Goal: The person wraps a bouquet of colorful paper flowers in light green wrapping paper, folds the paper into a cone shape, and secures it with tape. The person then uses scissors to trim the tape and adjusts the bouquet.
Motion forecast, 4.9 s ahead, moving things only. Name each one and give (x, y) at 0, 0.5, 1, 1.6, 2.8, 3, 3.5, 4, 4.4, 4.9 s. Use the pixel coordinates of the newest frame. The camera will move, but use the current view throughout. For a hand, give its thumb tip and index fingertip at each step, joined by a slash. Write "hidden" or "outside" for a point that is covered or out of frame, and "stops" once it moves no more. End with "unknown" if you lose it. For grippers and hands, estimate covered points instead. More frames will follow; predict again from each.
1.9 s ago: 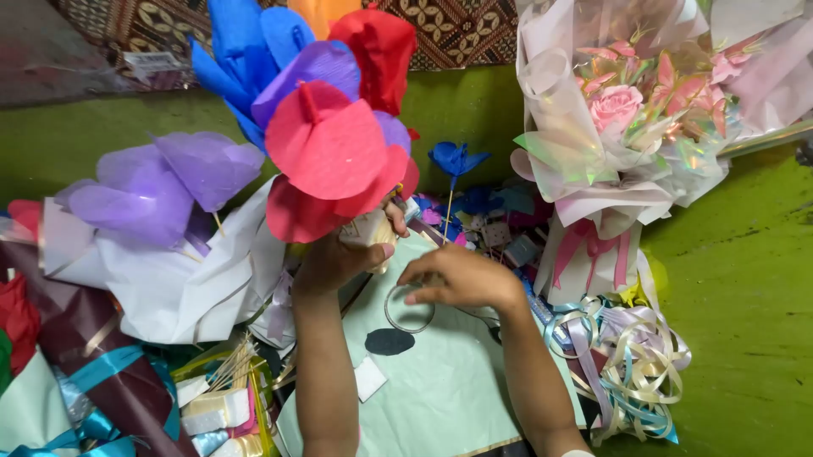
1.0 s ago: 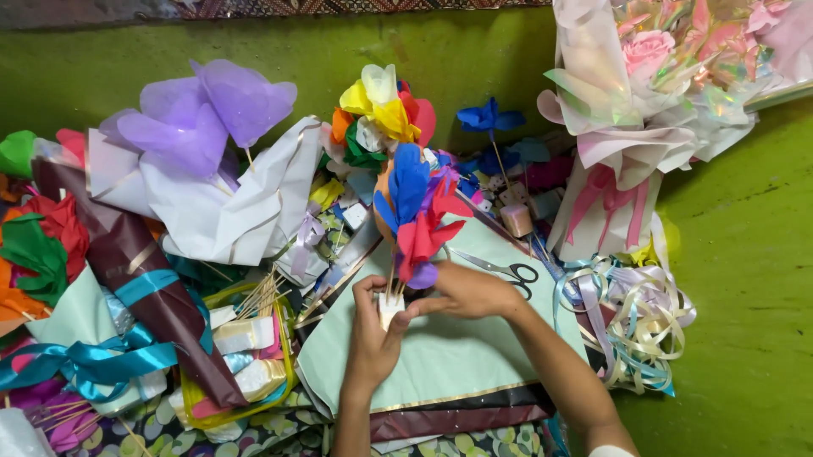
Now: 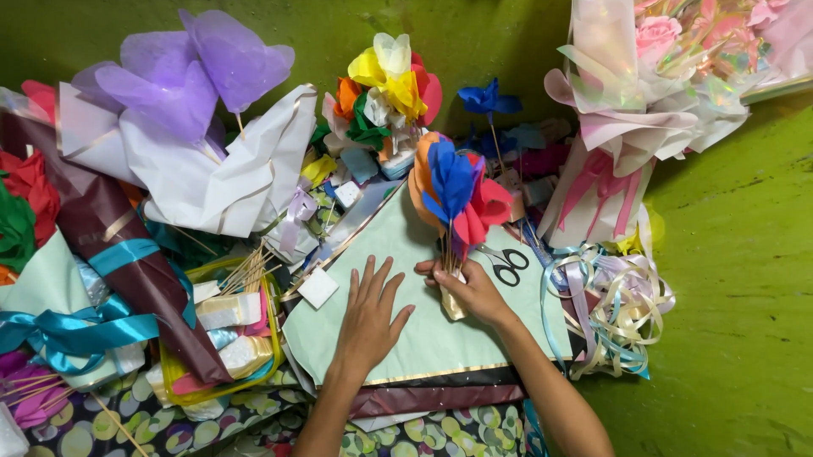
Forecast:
bouquet of red, blue, purple and orange paper flowers: (457, 209) (527, 180) (414, 227) (429, 228) (431, 216) (429, 214) (428, 210) (429, 200) (436, 198) (435, 194)
light green wrapping paper sheet: (419, 298) (419, 298) (419, 298) (439, 304) (476, 296) (469, 299) (464, 298) (466, 293) (474, 293) (477, 288)
left hand: (413, 304)/(403, 275) (399, 301)/(394, 277) (381, 302)/(375, 283) (356, 301)/(342, 293) (446, 326)/(435, 301) (388, 313)/(361, 291) (428, 313)/(423, 292) (410, 301)/(407, 292) (423, 294)/(394, 275) (436, 290)/(423, 271)
right hand: (430, 274)/(425, 273) (478, 237)/(478, 228) (402, 326)/(445, 256) (414, 327)/(419, 290) (436, 313)/(447, 277) (425, 312)/(446, 274) (448, 309)/(451, 280) (484, 306)/(488, 296) (482, 296)/(493, 288) (440, 293)/(438, 289)

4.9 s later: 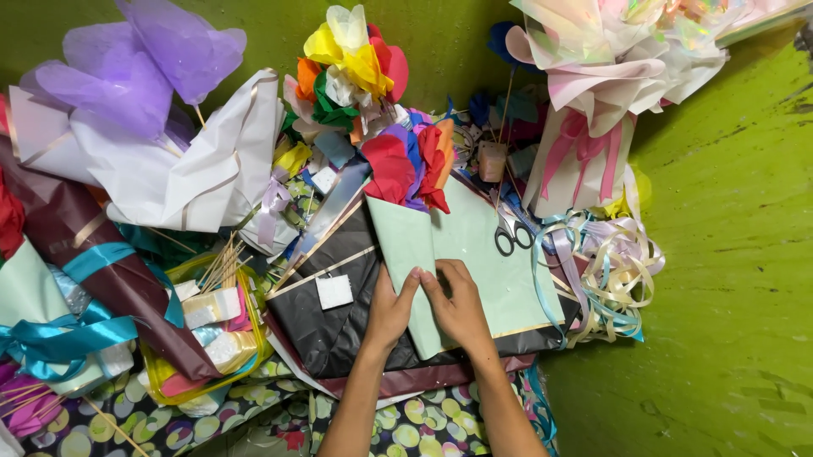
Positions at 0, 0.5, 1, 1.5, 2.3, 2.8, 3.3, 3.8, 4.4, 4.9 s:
bouquet of red, blue, purple and orange paper flowers: (409, 170) (384, 177) (423, 160) (388, 173) (306, 165) (322, 121) (335, 120) (418, 123) (452, 116) (454, 118)
light green wrapping paper sheet: (451, 260) (452, 263) (443, 270) (444, 269) (415, 251) (391, 238) (389, 262) (412, 284) (428, 255) (429, 250)
left hand: (419, 267)/(406, 249) (409, 298)/(414, 261) (421, 283)/(414, 247) (418, 287)/(416, 262) (376, 276)/(364, 249) (377, 236)/(341, 209) (394, 241)/(373, 206) (400, 235)/(408, 211) (411, 238)/(408, 238) (409, 238)/(395, 217)
right hand: (423, 270)/(423, 267) (408, 299)/(409, 266) (430, 288)/(417, 260) (408, 295)/(415, 270) (468, 256)/(508, 213) (441, 305)/(445, 311) (461, 297)/(396, 308) (410, 297)/(431, 228) (417, 281)/(444, 219) (410, 282)/(414, 237)

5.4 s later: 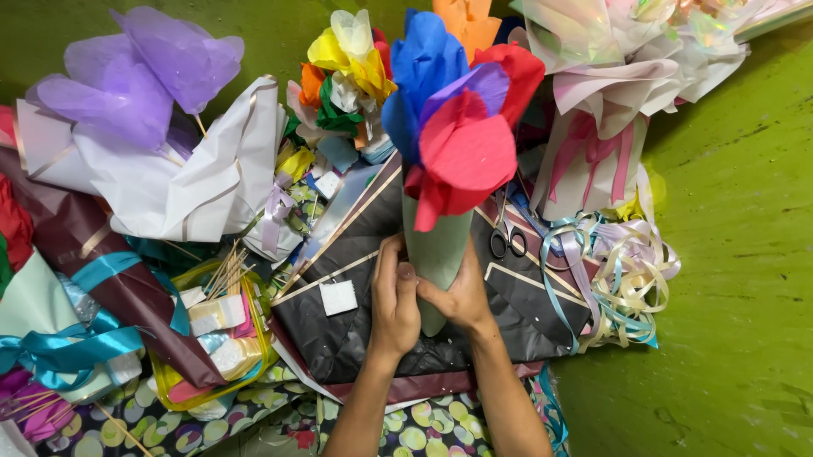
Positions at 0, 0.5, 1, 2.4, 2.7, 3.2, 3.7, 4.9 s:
bouquet of red, blue, purple and orange paper flowers: (457, 124) (349, 138) (355, 134) (499, 127) (478, 139) (456, 127) (432, 106) (363, 107)
light green wrapping paper sheet: (436, 254) (407, 242) (408, 244) (440, 262) (433, 274) (423, 261) (426, 244) (404, 237)
left hand: (401, 259)/(422, 237) (429, 261)/(414, 221) (428, 260)/(410, 217) (425, 259)/(407, 269) (398, 237)/(402, 256) (381, 238)/(393, 202) (407, 238)/(415, 207) (416, 273)/(438, 228)
right hand: (413, 278)/(440, 220) (403, 300)/(453, 217) (428, 271)/(441, 247) (420, 278)/(456, 212) (421, 299)/(436, 237) (417, 289)/(435, 213) (435, 268)/(445, 223) (408, 342)/(401, 309)

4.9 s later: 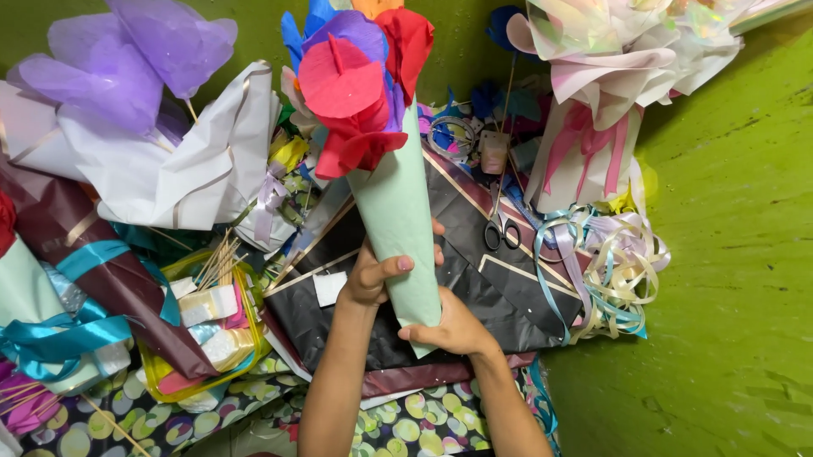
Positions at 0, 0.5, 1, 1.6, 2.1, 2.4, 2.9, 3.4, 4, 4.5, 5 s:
bouquet of red, blue, purple and orange paper flowers: (360, 95) (370, 102) (360, 104) (371, 121) (410, 130) (441, 125) (428, 118) (479, 123) (501, 126) (536, 142) (546, 165)
light green wrapping paper sheet: (400, 228) (403, 247) (405, 246) (408, 247) (424, 259) (435, 250) (435, 263) (438, 267) (450, 266) (451, 284) (439, 290)
left hand: (413, 264)/(435, 218) (425, 265)/(433, 227) (422, 274)/(444, 231) (419, 270)/(401, 240) (443, 277)/(392, 231) (445, 276)/(419, 239) (400, 267)/(407, 230) (435, 270)/(408, 269) (432, 263)/(409, 290) (453, 286)/(433, 246) (456, 297)/(448, 257)
right hand: (403, 334)/(397, 301) (387, 323)/(402, 273) (397, 321)/(400, 277) (431, 296)/(438, 257) (466, 195)/(459, 182) (453, 251)/(444, 234) (430, 287)/(444, 258) (427, 289)/(447, 256) (439, 280)/(454, 235) (461, 300)/(453, 250) (458, 302)/(463, 250)

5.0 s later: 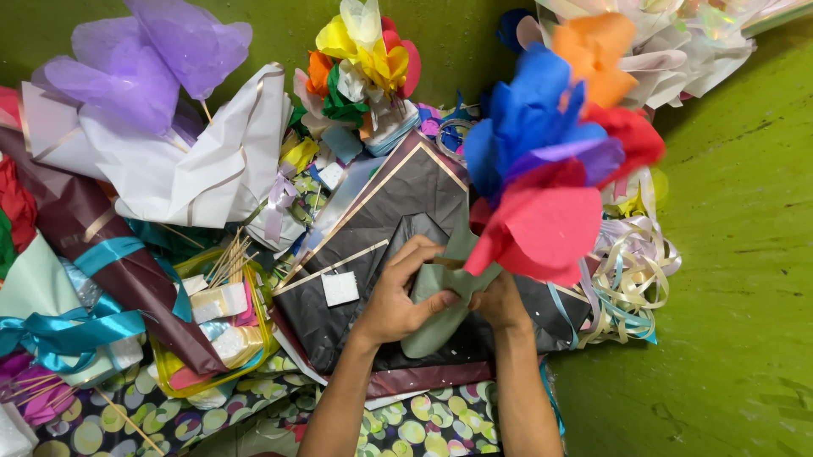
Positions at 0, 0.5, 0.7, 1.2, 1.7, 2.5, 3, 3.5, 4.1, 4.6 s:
bouquet of red, blue, purple and orange paper flowers: (553, 165) (547, 166) (539, 153) (552, 140) (576, 165) (540, 157) (534, 138) (513, 124) (421, 103) (362, 98)
light green wrapping paper sheet: (445, 289) (453, 292) (458, 288) (459, 278) (464, 285) (447, 270) (443, 267) (441, 248) (423, 253) (402, 241)
left hand: (462, 295)/(454, 255) (463, 282)/(429, 279) (462, 281)/(438, 274) (449, 276)/(424, 284) (447, 276)/(421, 272) (426, 219)/(422, 247) (394, 213)/(400, 257) (405, 203)/(402, 208) (434, 242)/(440, 215) (428, 257)/(425, 205)
right hand: (463, 302)/(469, 251) (466, 293)/(468, 240) (472, 287)/(473, 231) (467, 281)/(458, 238) (483, 288)/(468, 244) (469, 281)/(450, 236) (470, 266)/(446, 224) (462, 249)/(433, 209) (443, 235)/(453, 208) (399, 315)/(424, 242)

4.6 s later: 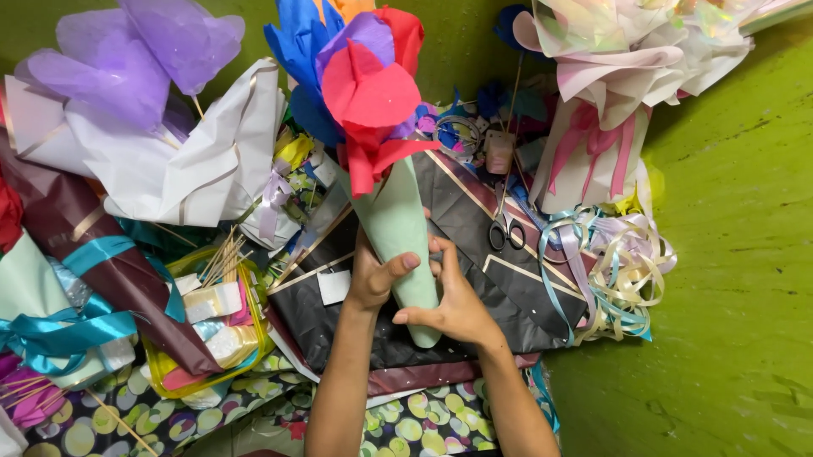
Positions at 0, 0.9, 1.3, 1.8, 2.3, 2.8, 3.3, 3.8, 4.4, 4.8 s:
bouquet of red, blue, purple and orange paper flowers: (358, 95) (361, 110) (402, 82) (403, 81) (386, 90) (403, 93) (399, 111) (467, 134) (629, 238) (552, 197)
light green wrapping paper sheet: (399, 241) (404, 252) (434, 214) (428, 220) (426, 208) (435, 209) (439, 214) (452, 244) (468, 234) (433, 239)
left hand: (425, 257)/(422, 205) (400, 244)/(436, 193) (443, 237)/(422, 205) (438, 244)/(413, 222) (441, 246)/(421, 245) (447, 256)/(425, 255) (450, 265)/(429, 256) (455, 264)/(436, 245) (401, 249)/(418, 273) (414, 255)/(403, 276)
right hand: (395, 316)/(421, 241) (416, 291)/(410, 281) (435, 258)/(440, 265) (435, 246)/(427, 258) (432, 276)/(431, 271) (440, 280)/(437, 274) (452, 270)/(451, 280) (476, 237)/(455, 237) (457, 261)/(454, 243) (442, 279)/(457, 242)

